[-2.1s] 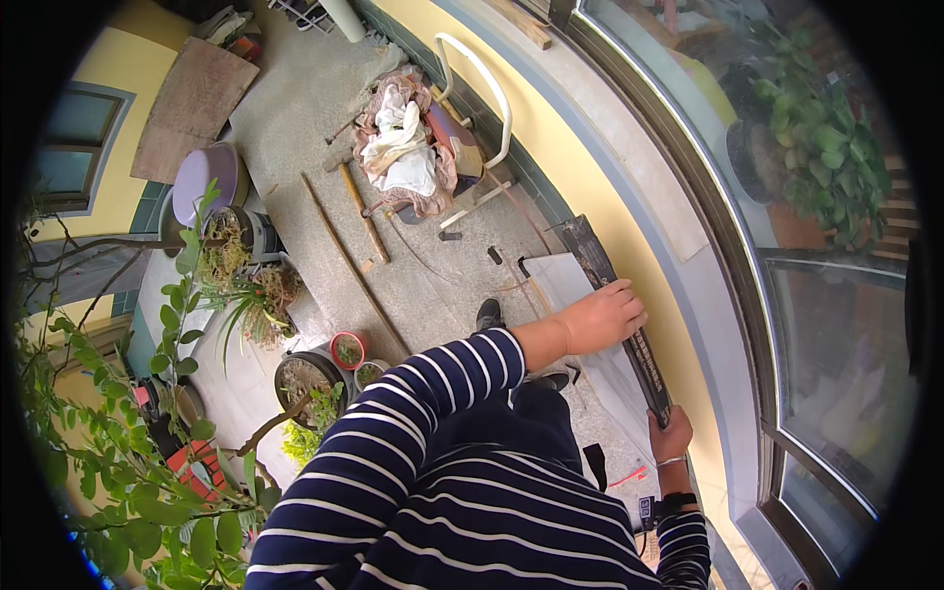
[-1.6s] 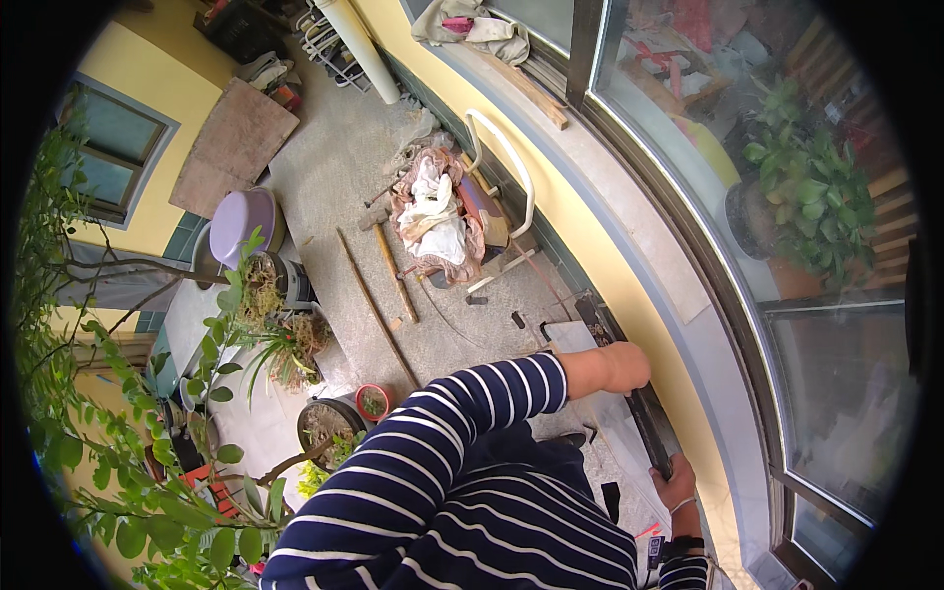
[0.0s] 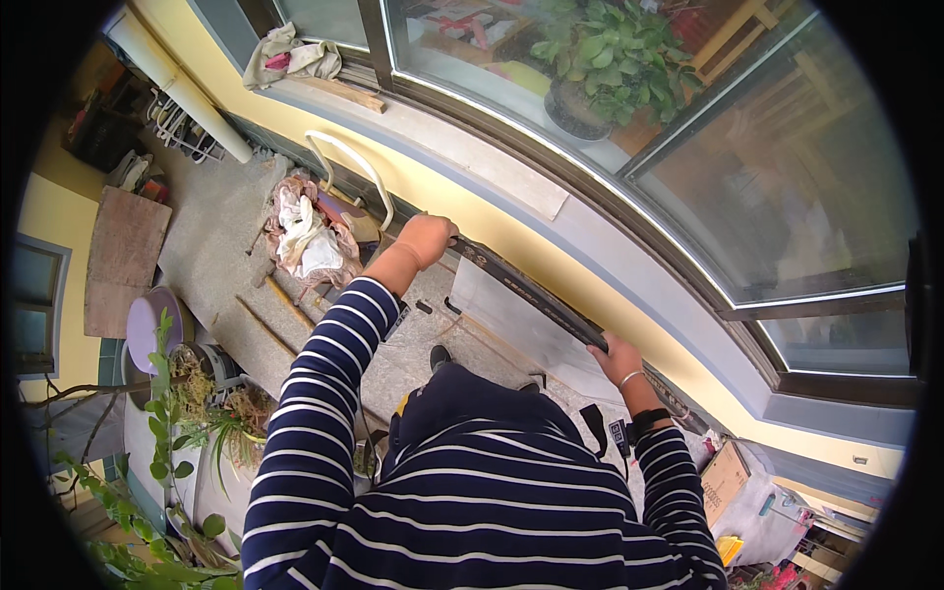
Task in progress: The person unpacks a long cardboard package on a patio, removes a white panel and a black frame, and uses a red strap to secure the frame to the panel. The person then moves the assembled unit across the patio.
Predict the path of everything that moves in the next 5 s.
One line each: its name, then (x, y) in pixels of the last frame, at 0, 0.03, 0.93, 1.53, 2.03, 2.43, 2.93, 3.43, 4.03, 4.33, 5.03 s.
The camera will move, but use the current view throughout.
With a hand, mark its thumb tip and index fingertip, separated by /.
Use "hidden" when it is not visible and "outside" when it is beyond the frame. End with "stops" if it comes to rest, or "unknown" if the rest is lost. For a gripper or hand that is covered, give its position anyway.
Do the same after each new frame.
white panel with strapped black cardboard edging: (528, 313) (528, 315) (614, 352) (623, 350) (648, 387) (613, 377) (612, 381) (634, 403) (627, 398) (629, 396) (612, 375)
left hand: (449, 246)/(447, 240) (450, 245)/(446, 240) (560, 318)/(556, 304) (601, 345)/(598, 324) (588, 349)/(594, 339) (576, 349)/(586, 343) (576, 353)/(583, 348) (572, 368)/(585, 362) (535, 358)/(565, 353) (505, 347)/(538, 340) (460, 285)/(470, 276)
right hand: (590, 348)/(605, 342) (590, 347)/(605, 342) (635, 375)/(641, 366) (641, 369)/(643, 364) (645, 402)/(654, 390) (646, 432)/(639, 426) (684, 447)/(676, 431) (684, 443)/(677, 439) (681, 462)/(669, 457) (691, 453)/(677, 447) (707, 407)/(684, 408)

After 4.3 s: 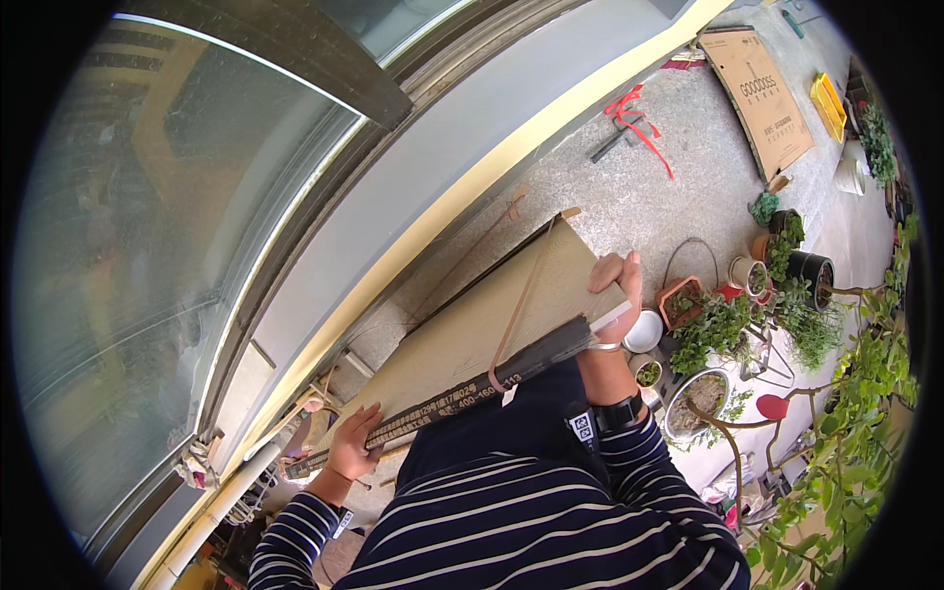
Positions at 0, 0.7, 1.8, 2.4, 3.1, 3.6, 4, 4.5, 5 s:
white panel with strapped black cardboard edging: (475, 342) (434, 362) (403, 368) (409, 334) (413, 297) (404, 303) (415, 311) (448, 321) (540, 282)
left hand: (380, 448)/(381, 416) (329, 457)/(324, 442) (312, 469)/(293, 463) (281, 490)/(270, 484) (272, 439)/(261, 437) (265, 437)/(253, 435) (267, 441)/(252, 439) (324, 413)/(300, 402) (505, 309)/(491, 298)
right hand: (639, 257)/(603, 292) (466, 369)/(461, 388) (313, 490)/(312, 457) (547, 232)/(545, 229) (506, 200)/(501, 198) (470, 260)/(463, 255) (481, 279)/(480, 271) (480, 336)/(487, 266) (552, 275)/(563, 260)

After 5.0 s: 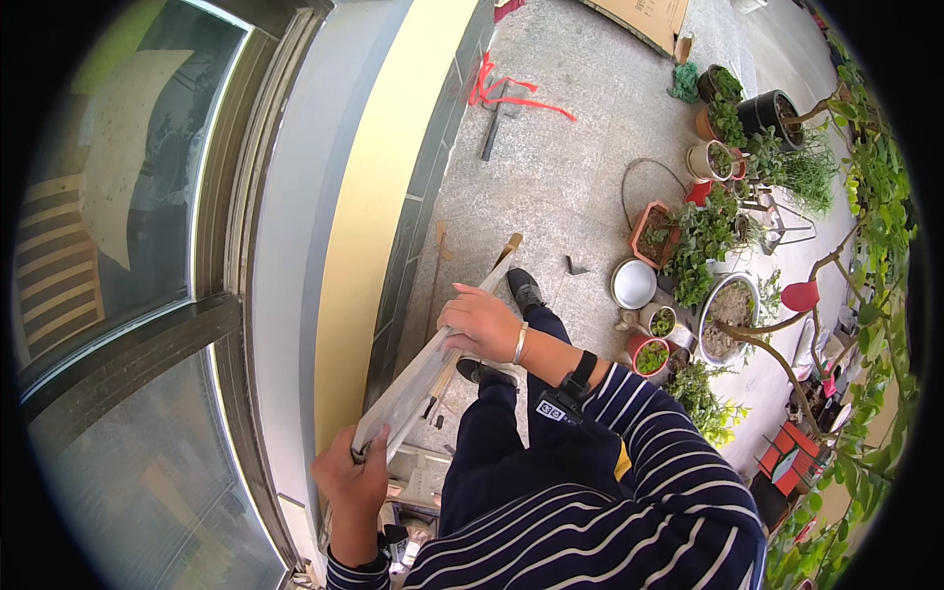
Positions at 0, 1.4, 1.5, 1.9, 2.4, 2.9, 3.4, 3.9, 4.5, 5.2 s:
white panel with strapped black cardboard edging: (420, 376) (404, 288) (401, 295) (391, 359) (390, 394) (385, 423) (386, 430) (383, 447) (366, 458) (374, 450)
left hand: (382, 433)/(367, 429) (420, 287)/(397, 294) (428, 297)/(397, 288) (407, 368)/(388, 362) (417, 367)/(401, 371) (418, 348)/(405, 349) (397, 436)/(375, 431) (392, 460)/(376, 459) (369, 444)/(342, 440) (375, 468)/(365, 471)
right hand: (446, 348)/(446, 329) (421, 280)/(391, 254) (402, 279)/(388, 258) (411, 264)/(410, 257) (419, 265)/(422, 255) (435, 337)/(399, 313) (431, 312)/(415, 305) (432, 294)/(414, 282) (401, 294)/(383, 290) (414, 306)/(404, 299)

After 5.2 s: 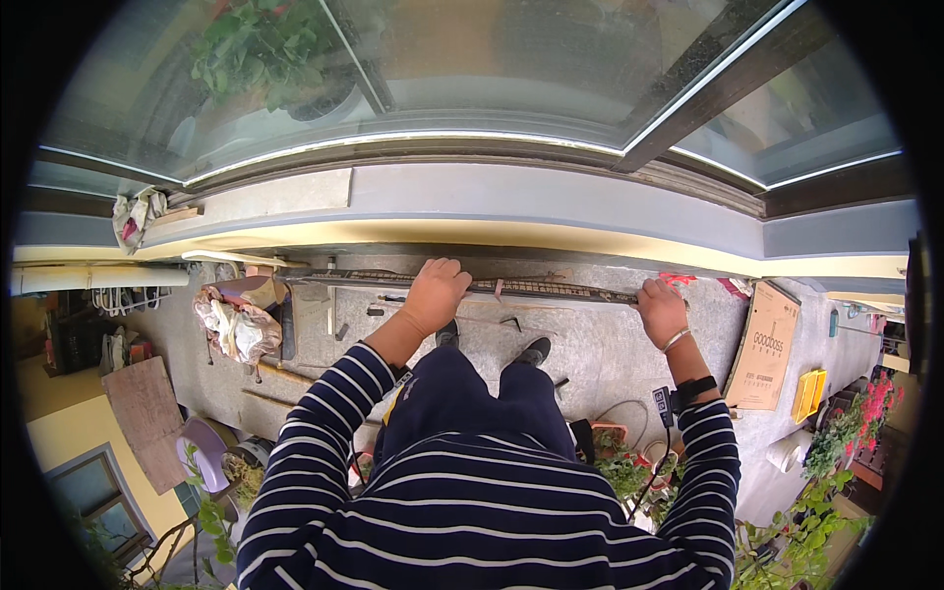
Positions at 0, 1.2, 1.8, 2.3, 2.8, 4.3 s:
white panel with strapped black cardboard edging: (484, 289) (470, 305) (467, 294) (462, 260) (479, 248) (456, 243)
left hand: (466, 294)/(463, 286) (378, 333)/(385, 315) (353, 316)/(353, 314) (364, 257)/(359, 244) (366, 231)/(363, 221) (364, 430)/(358, 428)
right hand: (635, 308)/(642, 302) (635, 321)/(634, 310) (638, 306)/(634, 293) (633, 274)/(641, 262) (631, 253)/(642, 243) (586, 352)/(592, 342)

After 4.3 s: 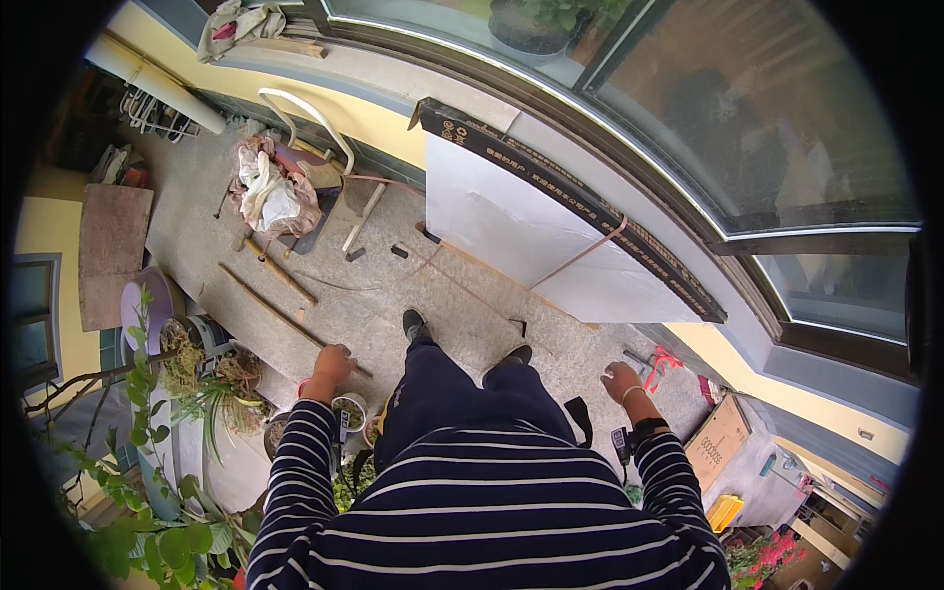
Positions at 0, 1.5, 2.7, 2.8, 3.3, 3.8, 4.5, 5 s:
left hand: (355, 359)/(347, 355) (455, 196)/(452, 195) (438, 145)/(441, 146) (433, 154)/(438, 153) (429, 174)/(432, 173) (433, 172)/(435, 171) (411, 119)/(432, 125) (395, 103)/(402, 97)
right hand: (601, 378)/(607, 373) (499, 416)/(503, 416) (481, 348)/(485, 347) (482, 329)/(487, 328) (493, 175)/(490, 173) (489, 172)/(488, 172) (478, 202)/(487, 196) (488, 189)/(490, 184)

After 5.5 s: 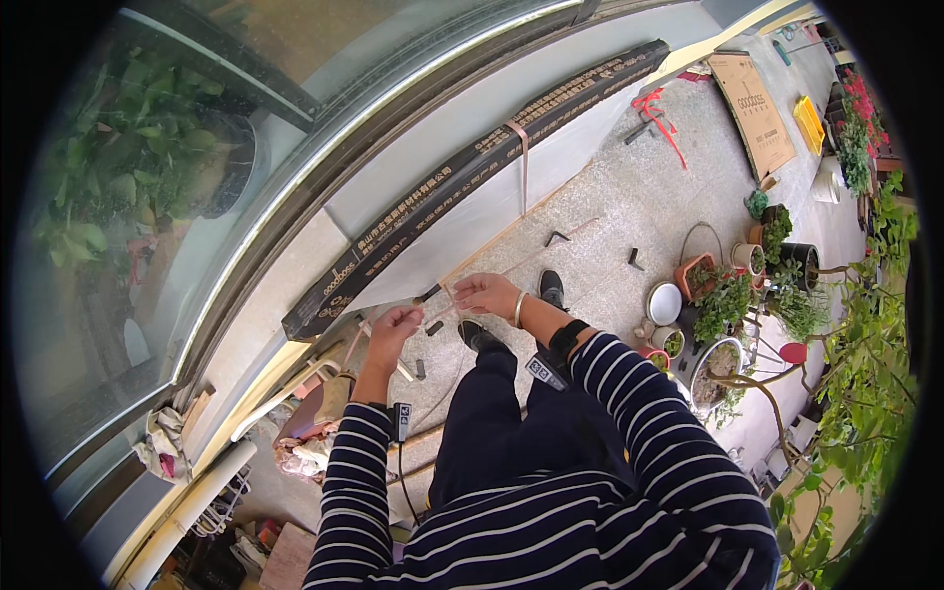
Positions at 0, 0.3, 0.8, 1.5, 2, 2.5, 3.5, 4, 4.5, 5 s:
left hand: (414, 313)/(417, 309) (428, 270)/(425, 250) (450, 279)/(444, 265) (406, 276)/(394, 267) (407, 307)/(396, 301) (406, 316)/(390, 311) (412, 329)/(410, 322) (436, 277)/(425, 259) (420, 235)/(421, 222) (378, 346)/(374, 344)
right hand: (461, 303)/(453, 288) (564, 318)/(558, 304) (607, 317)/(601, 311) (593, 153)/(577, 145) (631, 127)/(621, 127) (662, 207)/(655, 202) (588, 328)/(584, 326) (608, 346)/(604, 344) (619, 357)/(615, 354) (613, 345)/(610, 343)

